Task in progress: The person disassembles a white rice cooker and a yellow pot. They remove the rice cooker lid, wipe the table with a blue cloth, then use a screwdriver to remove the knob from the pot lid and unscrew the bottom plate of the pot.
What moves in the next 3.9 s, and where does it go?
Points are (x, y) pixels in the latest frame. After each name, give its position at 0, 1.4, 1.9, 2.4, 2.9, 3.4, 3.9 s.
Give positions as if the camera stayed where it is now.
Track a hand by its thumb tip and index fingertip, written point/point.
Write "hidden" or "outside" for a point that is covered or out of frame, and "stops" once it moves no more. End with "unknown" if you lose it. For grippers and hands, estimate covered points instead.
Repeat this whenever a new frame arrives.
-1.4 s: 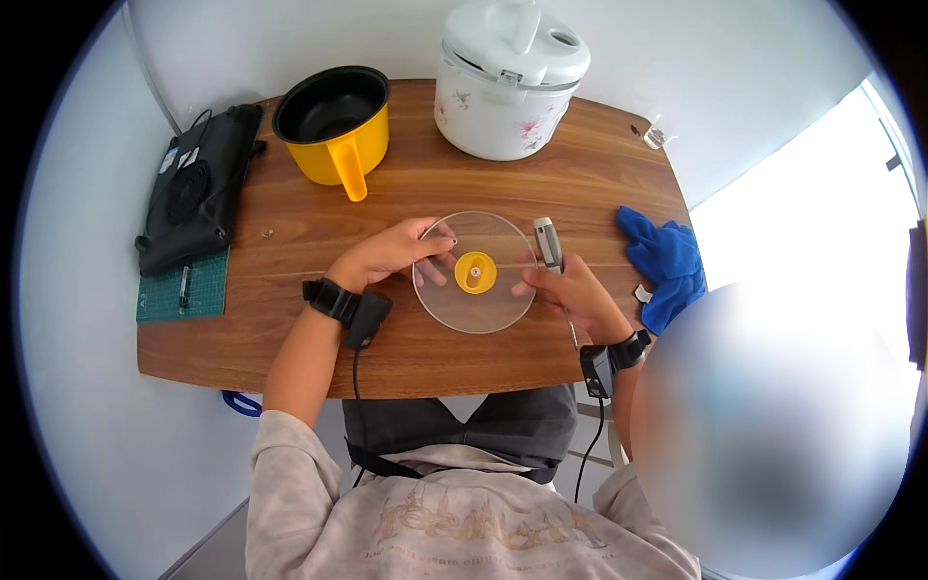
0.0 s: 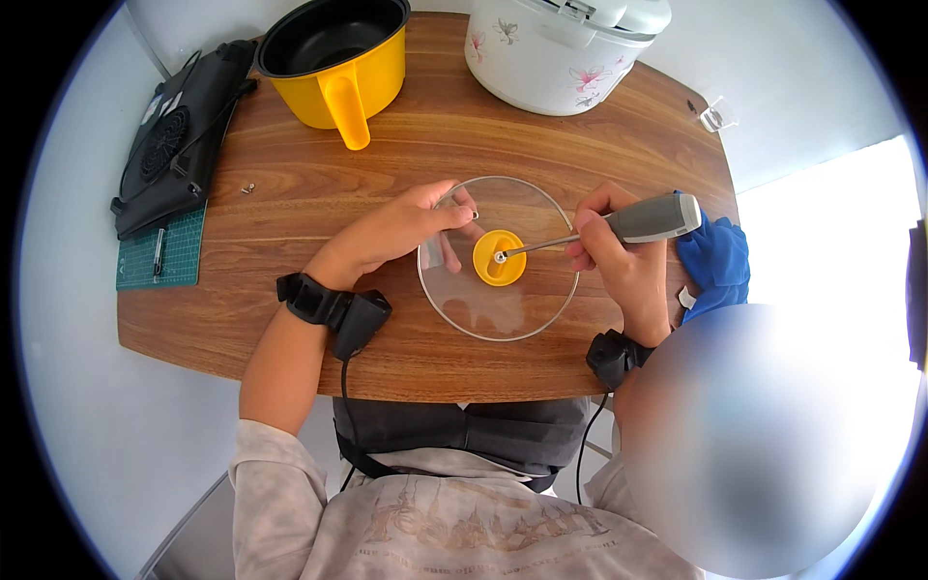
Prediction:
glass lid with yellow knob: (499, 258) (500, 257) (499, 257) (499, 257) (502, 258) (500, 258) (501, 234)
grey and white screwdriver: (609, 229) (593, 240) (598, 218) (595, 225) (585, 213) (585, 212) (688, 195)
left hand: (479, 206)/(469, 213) (476, 194)/(469, 212) (477, 195)/(469, 210) (479, 196)/(468, 209) (479, 198)/(468, 198) (479, 197)/(469, 204) (473, 212)/(469, 188)
right hand: (576, 214)/(577, 223) (539, 240)/(607, 196) (578, 218)/(644, 157) (576, 235)/(632, 151) (556, 230)/(627, 145) (572, 228)/(617, 145) (727, 188)/(735, 161)

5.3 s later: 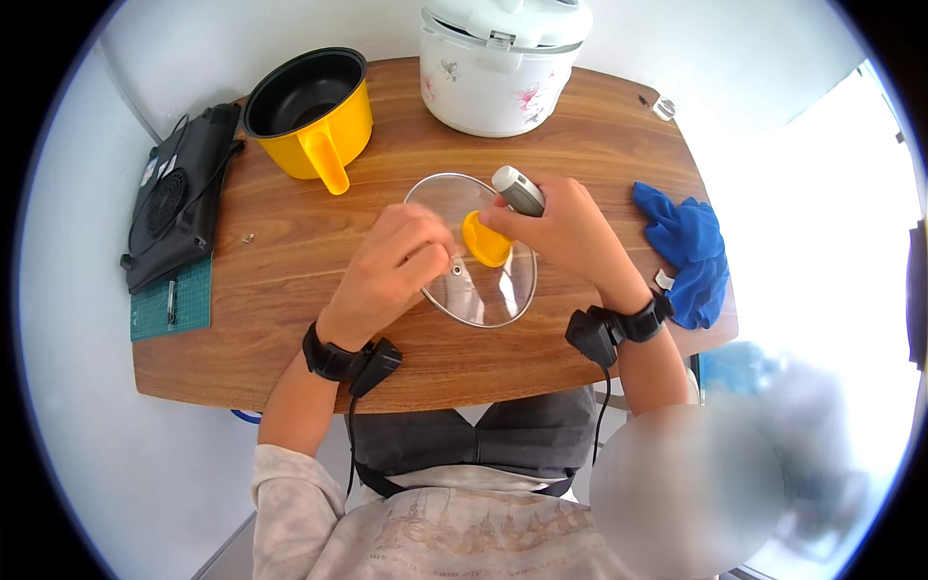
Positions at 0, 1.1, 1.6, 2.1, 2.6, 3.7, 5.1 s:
glass lid with yellow knob: (476, 249) (588, 221) (596, 226) (621, 266) stops
grey and white screwdriver: (525, 200) (616, 180) (621, 189) (643, 266) (615, 370) (627, 352) (575, 239)
yellow pot with handle: (312, 116) (312, 116) (306, 114) (304, 128) (479, 349) (463, 336) (492, 304)
left hand: (444, 263)/(433, 267) (309, 152)/(315, 163) (315, 139)/(339, 152) (261, 154)/(291, 166) (395, 439)/(390, 391) (312, 336)/(365, 323) (407, 349)/(462, 404)
right hand: (484, 217)/(513, 222) (601, 192)/(617, 192) (600, 193)/(620, 193) (618, 268)/(630, 251) (579, 381)/(575, 298) (568, 373)/(576, 283) (532, 251)/(560, 254)

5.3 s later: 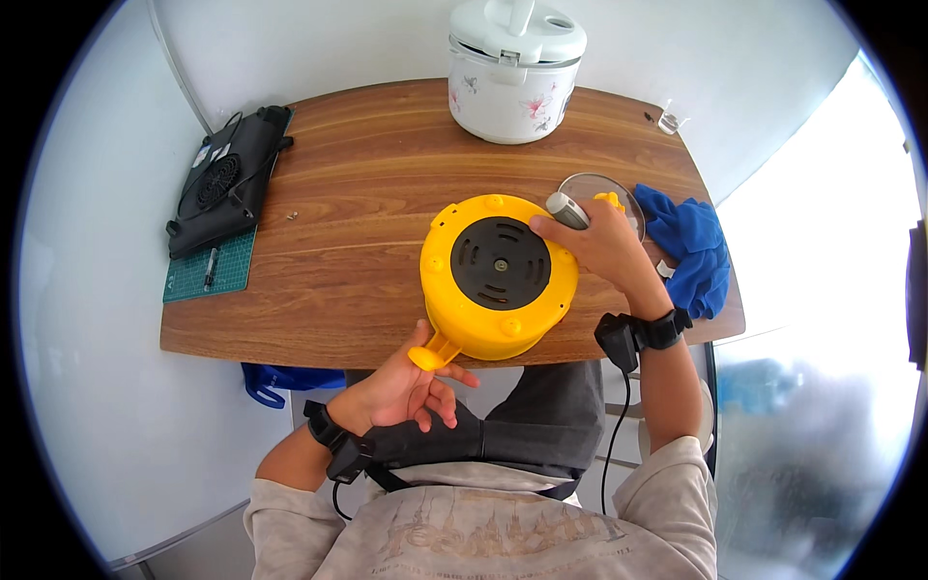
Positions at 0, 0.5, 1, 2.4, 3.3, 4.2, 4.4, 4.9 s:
grey and white screwdriver: (571, 216) (632, 183) (581, 178) (543, 182) (540, 199) (548, 196) (546, 199) (533, 186)
left hand: (417, 314)/(470, 379) (349, 318)/(366, 371) (506, 294)/(513, 242) (510, 306)/(505, 273) (517, 306)/(505, 271) (521, 307)/(509, 270) (521, 306)/(508, 268) (513, 304)/(505, 264)
right hand: (532, 224)/(558, 234) (595, 181)/(611, 178) (530, 159)/(570, 158) (527, 194)/(548, 112) (540, 204)/(534, 126) (541, 200)/(549, 127) (543, 211)/(538, 138) (500, 200)/(516, 123)

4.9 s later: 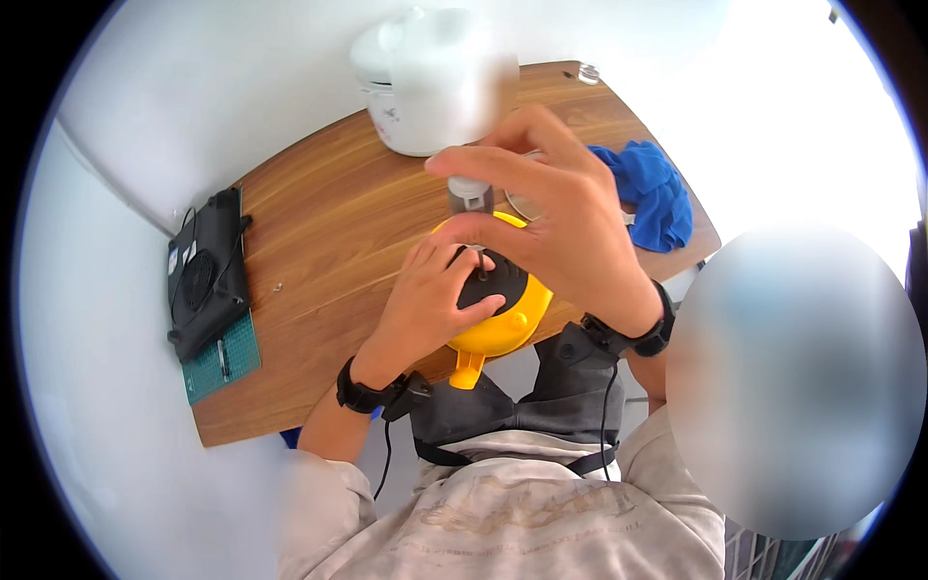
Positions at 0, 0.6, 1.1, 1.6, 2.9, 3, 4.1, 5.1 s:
grey and white screwdriver: (474, 217) (495, 212) (477, 228) (479, 219) (480, 203) (481, 205) (485, 213) (481, 218)
right hand: (452, 236)/(442, 171) (482, 215)/(493, 160) (451, 249)/(444, 189) (473, 226)/(454, 176) (474, 199)/(476, 150) (474, 200)/(477, 150) (466, 212)/(477, 164) (476, 217)/(461, 158)

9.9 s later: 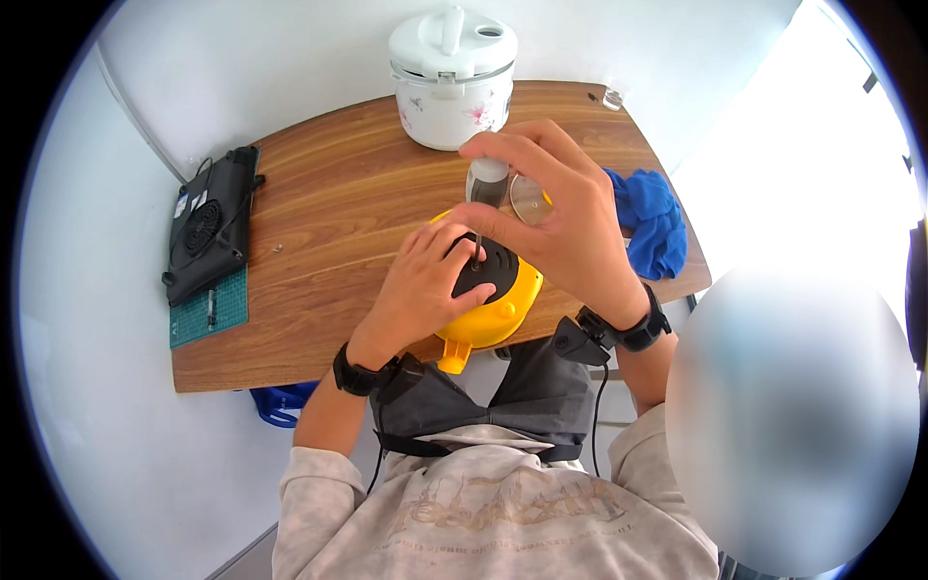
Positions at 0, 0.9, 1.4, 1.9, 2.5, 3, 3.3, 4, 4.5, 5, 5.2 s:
grey and white screwdriver: (484, 200) (485, 186) (479, 183) (505, 192) (510, 188) (501, 178) (499, 180) (492, 185) (506, 202) (509, 214) (506, 200)
left hand: (487, 290)/(468, 259) (483, 282)/(472, 262) (474, 274)/(470, 260) (474, 272)/(468, 259) (473, 271)/(467, 258) (473, 271)/(468, 259) (470, 270)/(468, 259) (463, 267)/(466, 259) stops
right hand: (478, 202)/(472, 153) (476, 181)/(470, 123) (467, 183)/(461, 125) (495, 192)/(505, 133) (492, 184)/(492, 150) (491, 184)/(496, 125) (491, 189)/(485, 123) (487, 198)/(489, 131) (477, 224)/(486, 179) (487, 246)/(494, 204) (492, 240)/(498, 200)

